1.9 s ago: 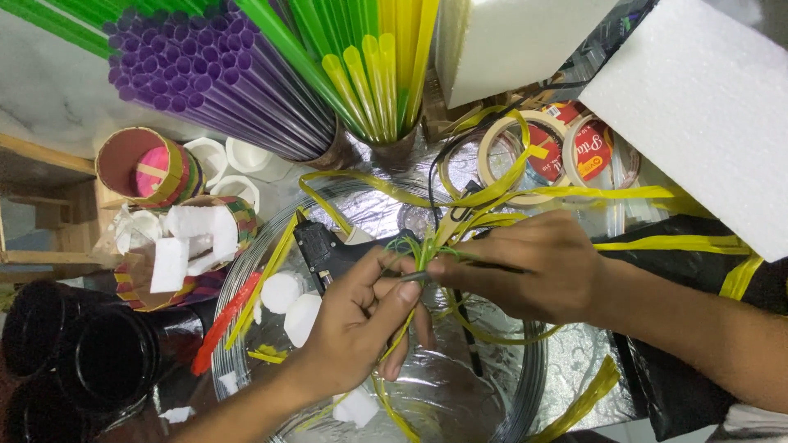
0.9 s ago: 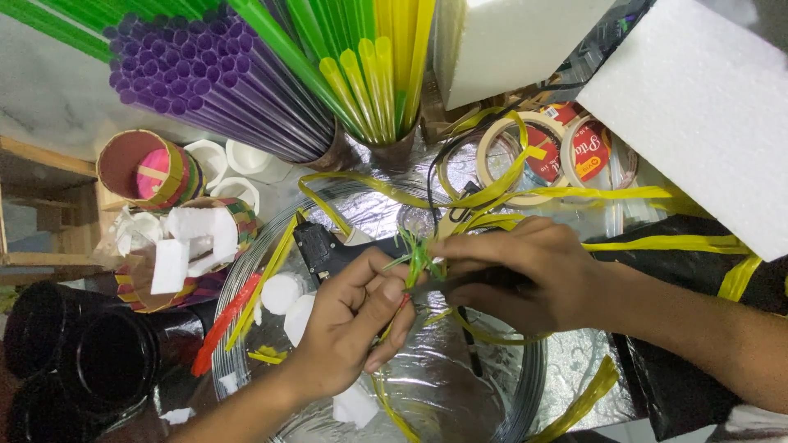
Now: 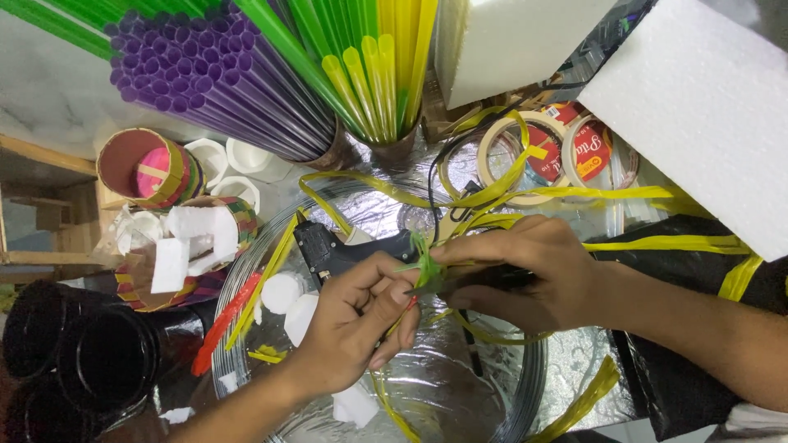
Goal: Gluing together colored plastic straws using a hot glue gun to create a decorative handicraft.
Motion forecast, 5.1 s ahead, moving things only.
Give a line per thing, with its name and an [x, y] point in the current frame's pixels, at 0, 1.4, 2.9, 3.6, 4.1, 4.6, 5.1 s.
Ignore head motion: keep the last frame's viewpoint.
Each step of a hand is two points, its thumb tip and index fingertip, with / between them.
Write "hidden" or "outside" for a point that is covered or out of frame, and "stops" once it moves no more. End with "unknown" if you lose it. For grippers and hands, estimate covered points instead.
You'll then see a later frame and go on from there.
green fringed straw flower on yellow stem: [425, 269] [410, 261] [399, 254] [424, 267] [425, 266] [429, 271] [400, 253]
dark metal craft knife: [470, 277] [479, 265] [465, 280] [486, 263] [467, 259] [479, 249] [454, 282]
left hand: [405, 288]/[418, 298] [400, 284]/[422, 282] [384, 269]/[412, 279] [400, 283]/[414, 279] [409, 286]/[425, 276] [415, 284]/[429, 282] [382, 268]/[402, 263]
right hand: [453, 303]/[436, 254] [483, 278]/[482, 237] [473, 290]/[459, 269] [465, 284]/[465, 234] [467, 273]/[440, 269] [486, 251]/[466, 249] [463, 290]/[452, 274]

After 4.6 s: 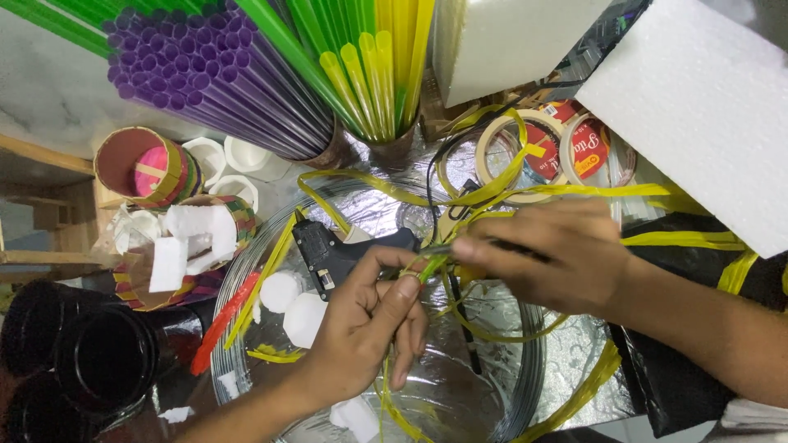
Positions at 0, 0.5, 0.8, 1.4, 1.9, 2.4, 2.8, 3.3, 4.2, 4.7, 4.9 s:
green fringed straw flower on yellow stem: [427, 269] [399, 252] [426, 277] [428, 283] [425, 286] [425, 271] [418, 263] [420, 271] [422, 262] [414, 267] [412, 268]
dark metal craft knife: [478, 247] [452, 280] [485, 272] [486, 279] [477, 274] [468, 270] [470, 272] [472, 275] [504, 232] [466, 277] [459, 276]
left hand: [414, 282]/[428, 281] [381, 266]/[400, 261] [405, 285]/[417, 293] [403, 284]/[407, 297] [409, 289]/[412, 294] [417, 302]/[422, 300] [411, 292]/[418, 293] [411, 296]/[418, 299] [412, 291]/[429, 301] [402, 291]/[411, 296] [398, 289]/[402, 294]
right hand: [484, 249]/[464, 247] [461, 288]/[451, 272] [469, 288]/[457, 245] [464, 302]/[466, 264] [469, 299]/[442, 289] [457, 277]/[432, 273] [469, 268]/[457, 249] [456, 298]/[437, 250] [499, 235]/[512, 220] [459, 299]/[446, 235] [456, 296]/[442, 246]

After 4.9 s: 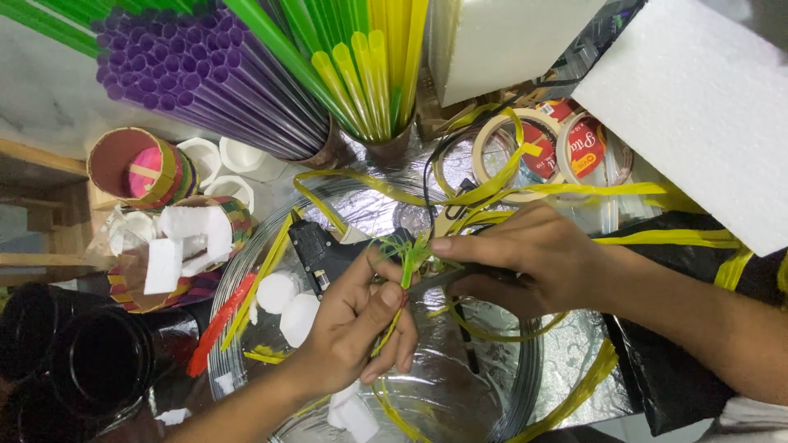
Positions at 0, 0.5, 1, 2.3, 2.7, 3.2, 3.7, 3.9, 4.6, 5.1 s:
green fringed straw flower on yellow stem: [409, 268] [426, 274] [404, 274] [416, 271] [407, 274] [423, 287] [426, 273] [426, 273] [414, 269] [411, 272]
dark metal craft knife: [456, 276] [453, 282] [470, 266] [471, 266] [475, 257] [467, 295] [475, 267] [456, 267] [472, 265] [470, 257]
left hand: [395, 289]/[399, 294] [411, 303]/[414, 302] [389, 296]/[400, 298] [405, 295]/[405, 296] [394, 294]/[402, 293] [412, 312]/[420, 309] [413, 303]/[422, 300] [414, 302]/[421, 301] [402, 293]/[410, 295] [401, 297]/[409, 293]
right hand: [453, 295]/[439, 246] [456, 299]/[434, 256] [465, 280]/[450, 247] [460, 289]/[440, 245] [466, 276]/[455, 231] [469, 294]/[432, 274] [479, 273]/[438, 279] [469, 265]/[440, 275] [476, 281]/[462, 232] [467, 276]/[453, 235]

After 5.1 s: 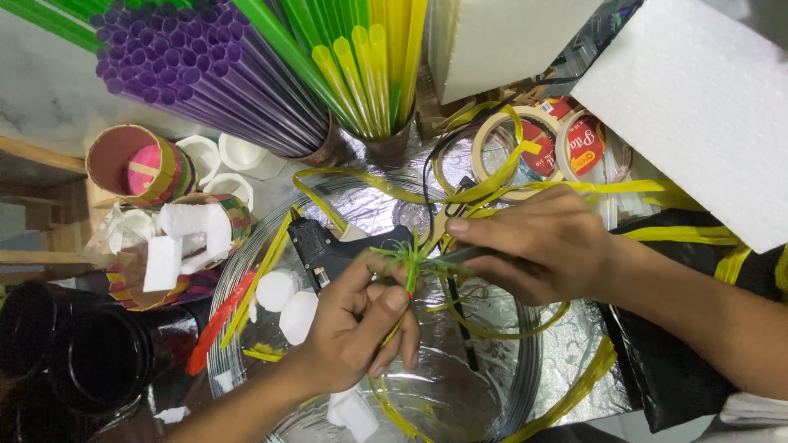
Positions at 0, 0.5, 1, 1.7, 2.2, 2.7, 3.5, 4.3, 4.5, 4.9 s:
green fringed straw flower on yellow stem: [411, 269] [413, 268] [401, 271] [409, 266] [424, 291] [418, 259] [435, 264] [447, 280] [452, 284] [428, 285]
dark metal craft knife: [470, 255] [454, 276] [464, 278] [464, 284] [483, 292] [472, 255] [501, 228] [503, 207] [499, 196] [501, 212]
left hand: [401, 294]/[409, 291] [400, 290]/[408, 289] [388, 292]/[406, 302] [378, 272]/[398, 280] [405, 295]/[426, 284] [412, 293]/[420, 261] [421, 298]/[421, 265] [424, 309]/[426, 280] [430, 309]/[437, 278] [421, 316]/[422, 299]
right hand: [467, 274]/[453, 233] [473, 276]/[450, 250] [465, 295]/[444, 234] [458, 299]/[450, 228] [465, 285]/[430, 273] [459, 276]/[456, 233] [490, 236]/[493, 204] [487, 219]/[489, 180] [483, 204]/[490, 169] [484, 219]/[468, 197]

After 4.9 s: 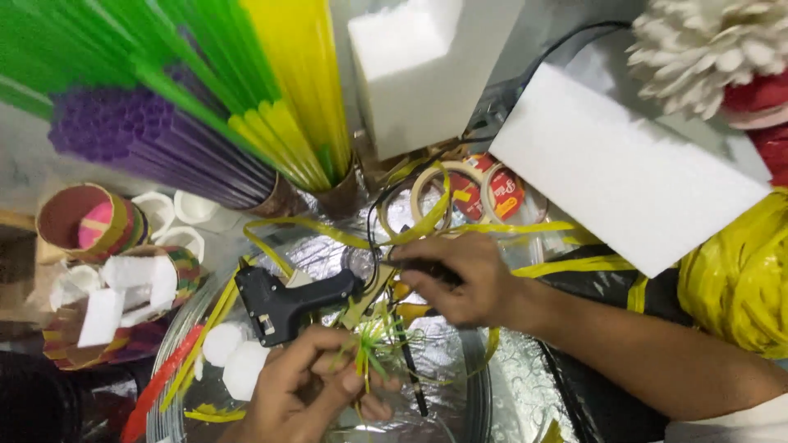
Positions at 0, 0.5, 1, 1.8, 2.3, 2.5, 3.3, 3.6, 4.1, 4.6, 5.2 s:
green fringed straw flower on yellow stem: [367, 342] [367, 374] [339, 352] [330, 320] [364, 322] [363, 330] [373, 343] [378, 342] [358, 326] [368, 336] [355, 327]
dark metal craft knife: [422, 266] [384, 311] [412, 356] [392, 333] [394, 328] [393, 338] [404, 318] [408, 311] [396, 318] [402, 311] [408, 303]
left hand: [359, 373]/[363, 356] [364, 385]/[365, 386] [342, 381]/[343, 372] [338, 355]/[339, 339] [363, 358]/[366, 349] [371, 364]/[375, 352] [385, 371]/[382, 356] [388, 370]/[381, 364] [370, 359]/[366, 353] [380, 361]/[366, 354] [362, 360]/[362, 355]
right hand: [407, 274]/[394, 256] [390, 316]/[381, 304] [417, 374]/[405, 367] [397, 340]/[399, 331] [395, 344]/[380, 309] [395, 347]/[368, 323] [393, 330]/[369, 328] [387, 315]/[365, 319] [401, 335]/[380, 292] [390, 331]/[365, 323] [413, 320]/[397, 278]

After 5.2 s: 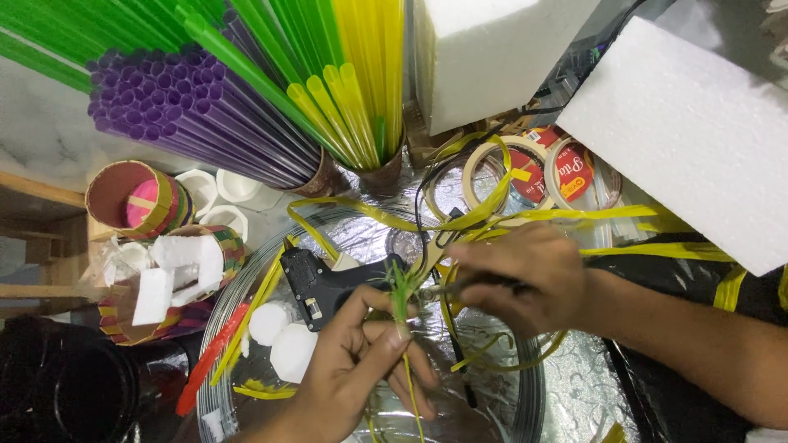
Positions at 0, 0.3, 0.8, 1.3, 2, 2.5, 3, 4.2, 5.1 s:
green fringed straw flower on yellow stem: [400, 299] [405, 299] [417, 314] [420, 307] [420, 305] [419, 312] [414, 308] [414, 318] [407, 302]
dark metal craft knife: [467, 281] [463, 301] hidden hidden [455, 300] [434, 309] [458, 289] [457, 297] [456, 305]
left hand: [407, 335]/[404, 329] [399, 330]/[413, 323] [412, 337]/[421, 331] [417, 337]/[429, 336] [410, 336]/[419, 333] [413, 335]/[431, 326] [409, 330]/[430, 333] [420, 342]/[424, 338] [403, 336]/[425, 317]
right hand: [468, 299]/[457, 251] [444, 322]/[429, 257] [447, 320]/[424, 307] [451, 298]/[437, 276] [441, 320]/[425, 281] [450, 313]/[424, 301] [454, 303]/[430, 285] [434, 307]/[413, 304] [449, 320]/[431, 257]

